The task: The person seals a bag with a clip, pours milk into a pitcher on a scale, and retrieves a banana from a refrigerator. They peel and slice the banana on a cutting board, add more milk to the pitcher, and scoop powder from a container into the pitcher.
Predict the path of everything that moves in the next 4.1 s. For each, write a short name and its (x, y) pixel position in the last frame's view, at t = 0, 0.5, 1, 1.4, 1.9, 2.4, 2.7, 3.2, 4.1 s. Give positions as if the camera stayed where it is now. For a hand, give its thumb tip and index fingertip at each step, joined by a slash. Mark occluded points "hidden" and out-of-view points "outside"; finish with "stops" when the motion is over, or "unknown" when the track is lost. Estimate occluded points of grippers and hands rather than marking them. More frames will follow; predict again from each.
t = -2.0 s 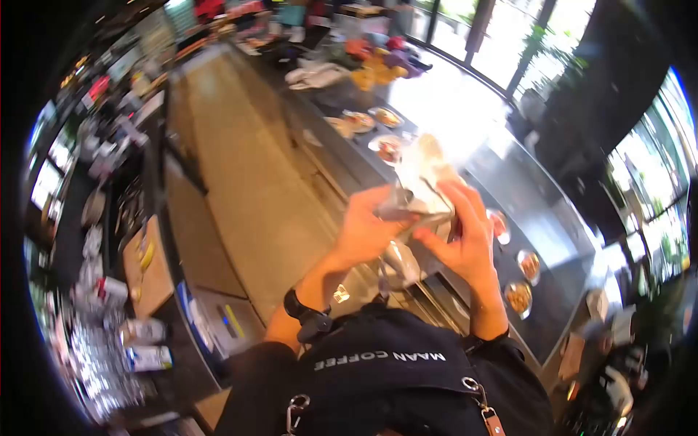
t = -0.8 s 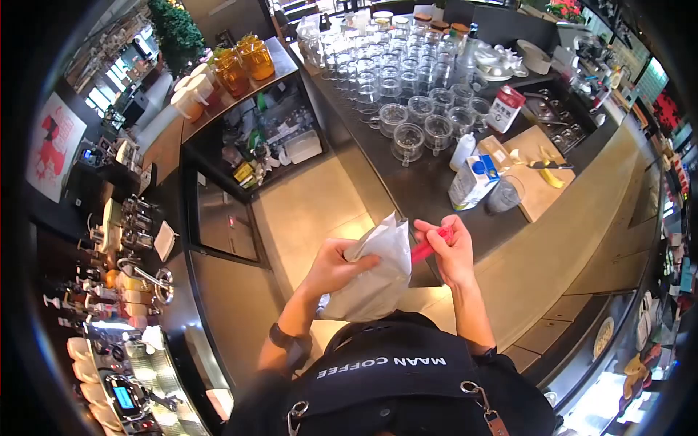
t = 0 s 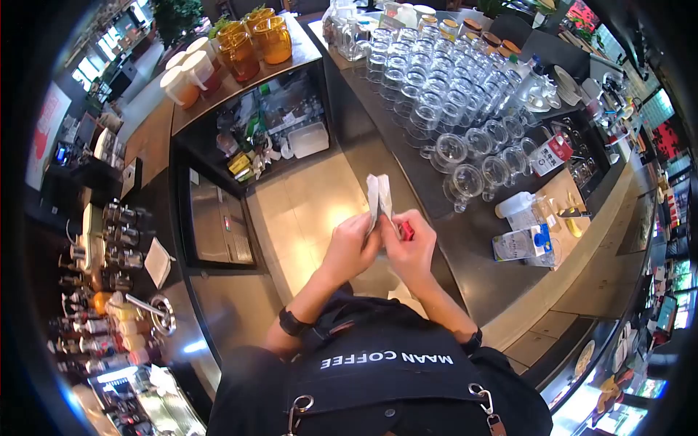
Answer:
silver foil bag: (380, 218) (256, 172) (230, 134) (238, 91) (209, 96) (188, 103) (180, 116) (188, 107) (222, 150)
red bag clip: (405, 230) (279, 190) (266, 138) (236, 78) (200, 81) (184, 91) (178, 108) (185, 105) (218, 137)
left hand: (384, 237)/(378, 221) (255, 162)/(266, 148) (217, 118)/(225, 113) (228, 81)/(230, 78) (210, 85)/(202, 81) (181, 90)/(189, 86) (174, 106)/(181, 103) (183, 104)/(187, 102) (206, 151)/(206, 152)
right hand: (384, 218)/(394, 224) (275, 169)/(266, 159) (259, 138)/(267, 135) (232, 79)/(235, 73) (199, 83)/(203, 78) (187, 92)/(189, 91) (181, 107)/(184, 105) (188, 105)/(187, 104) (219, 140)/(219, 139)

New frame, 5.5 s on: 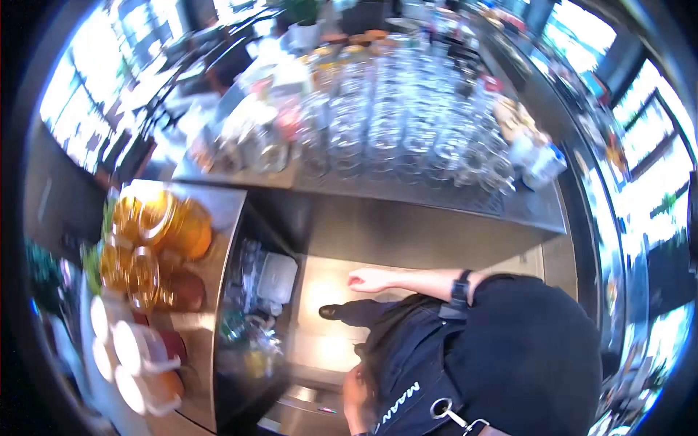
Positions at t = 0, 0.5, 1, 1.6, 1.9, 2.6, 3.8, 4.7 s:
brown and white milk carton: hidden (562, 140) (536, 133) (597, 97) (623, 144) (643, 205) (658, 205) (657, 204)
left hand: (364, 379)/(362, 367) (497, 232)/(504, 236) (528, 141)/(527, 124) (592, 84)/(593, 72) (622, 134)/(622, 118) (641, 207)/(644, 200) (617, 190)/(615, 189) (617, 191)/(615, 190)
right hand: (357, 291)/(355, 287) (538, 260)/(535, 262) (590, 271)/(587, 275) (616, 248)/(615, 249) (623, 229)/(628, 226) (636, 210)/(643, 215) (658, 204)/(661, 204) (657, 203)/(659, 202)

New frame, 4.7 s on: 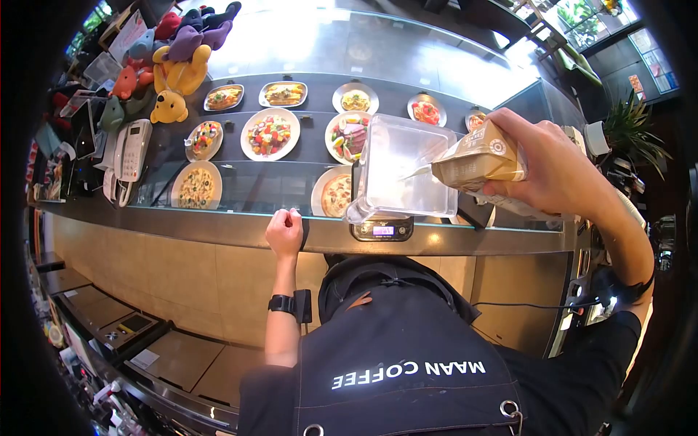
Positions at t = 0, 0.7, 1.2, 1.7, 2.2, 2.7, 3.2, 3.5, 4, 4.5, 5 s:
brown and white milk carton: (485, 163) (477, 163) (471, 160) (460, 157) (455, 154) (448, 153) (421, 155) (417, 158) (418, 175) (427, 171) (437, 167)
right hand: (493, 194)/(489, 126) (490, 182)/(486, 131) (484, 178)/(478, 129) (478, 174)/(475, 135) (474, 166)/(472, 130) (471, 162)/(464, 128) (440, 167)/(424, 130) (440, 162)/(426, 139) (457, 170)/(435, 150) (456, 177)/(434, 159) (440, 176)/(434, 158)

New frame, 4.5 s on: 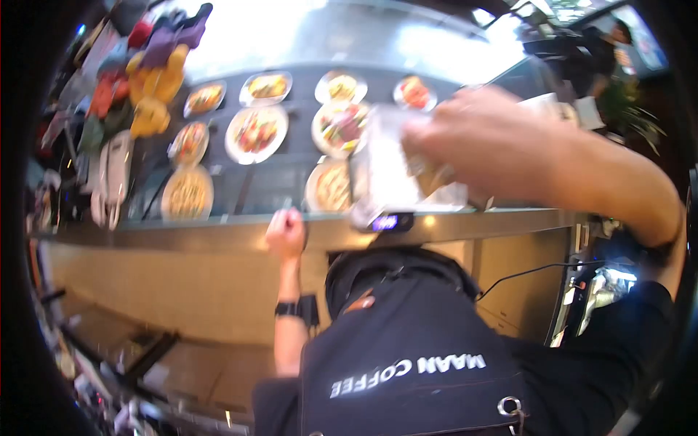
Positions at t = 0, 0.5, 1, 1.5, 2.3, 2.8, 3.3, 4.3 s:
brown and white milk carton: (436, 166) (451, 162) (453, 161) (473, 165) (472, 270) outside outside outside
left hand: (292, 210)/(291, 220) (292, 212)/(290, 226) (290, 225)/(290, 236) (294, 213)/(292, 225) (346, 333)/(346, 334) (345, 396)/(346, 394) (357, 417)/(358, 413) (234, 365)/(231, 364)
right hand: (467, 171)/(443, 153) (450, 171)/(443, 152) (458, 186)/(452, 155) (472, 187)/(477, 148) (444, 286)/(432, 254) outside outside (206, 386)/(212, 390)

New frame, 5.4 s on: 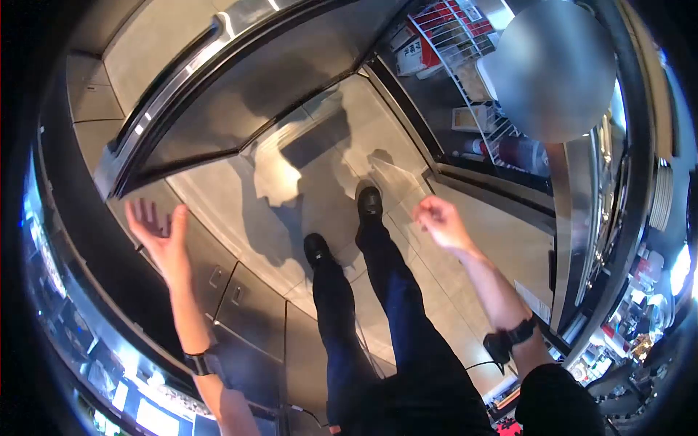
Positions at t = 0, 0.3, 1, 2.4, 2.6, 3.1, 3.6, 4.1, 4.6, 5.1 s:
brown and white milk carton: (474, 118) (474, 118) (474, 118) (376, 169) (356, 56) hidden hidden hidden hidden hidden
steel refrigerator door: (256, 93) (257, 92) (284, 64) (496, 106) (496, 106) hidden hidden hidden hidden hidden
black-handled kitchen knife: hidden hidden hidden hidden hidden hidden hidden hidden (631, 57) (596, 86)
left hand: (179, 208)/(135, 200) (126, 192)/(126, 190) (126, 198)/(120, 196) unknown
right hand: (417, 211)/(416, 212) (447, 124)/(453, 117) (457, 68)/(473, 65) unknown

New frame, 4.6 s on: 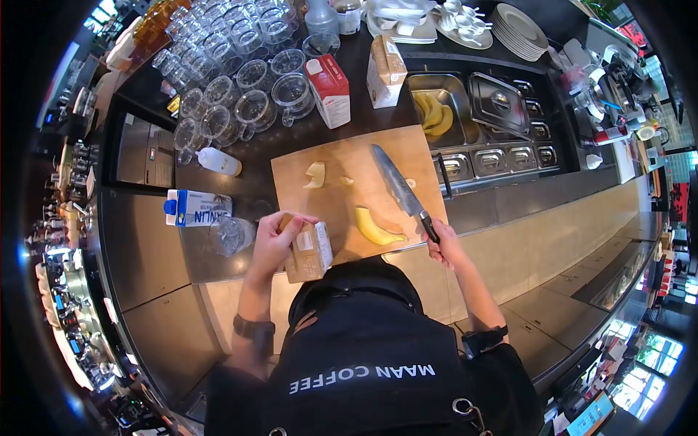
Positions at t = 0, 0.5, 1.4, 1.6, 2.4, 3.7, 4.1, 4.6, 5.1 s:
brown and white milk carton: (308, 251) (304, 246) (304, 242) (304, 242) (304, 242) (304, 242) (304, 242) (304, 242) (307, 229)
black-handled kitchen knife: (405, 193) (413, 224) (271, 191) (241, 206) (181, 240) (199, 229) (198, 222) (378, 150) (414, 168)
cut banana in its peel: (375, 230) (375, 230) (375, 230) (370, 226) (442, 141) hidden hidden hidden hidden
steel pan lid: (498, 102) (498, 102) (498, 102) (498, 102) (498, 102) (444, 106) (441, 109) (422, 106) (422, 106)
left hand: (302, 217)/(312, 223) (309, 215)/(315, 220) (322, 247)/(325, 230) (286, 248)/(297, 253) (258, 238)/(269, 249) (260, 218)/(275, 227) (265, 231)/(281, 243) (342, 224)/(321, 198) (319, 234)/(295, 212)
right hand: (433, 218)/(427, 237) (438, 252)/(430, 272) (323, 280)/(323, 254) (361, 244)/(377, 225) (454, 139)/(453, 134) (442, 97)/(448, 93) (440, 101)/(446, 99) (381, 229)/(373, 208) (403, 233)/(402, 225)

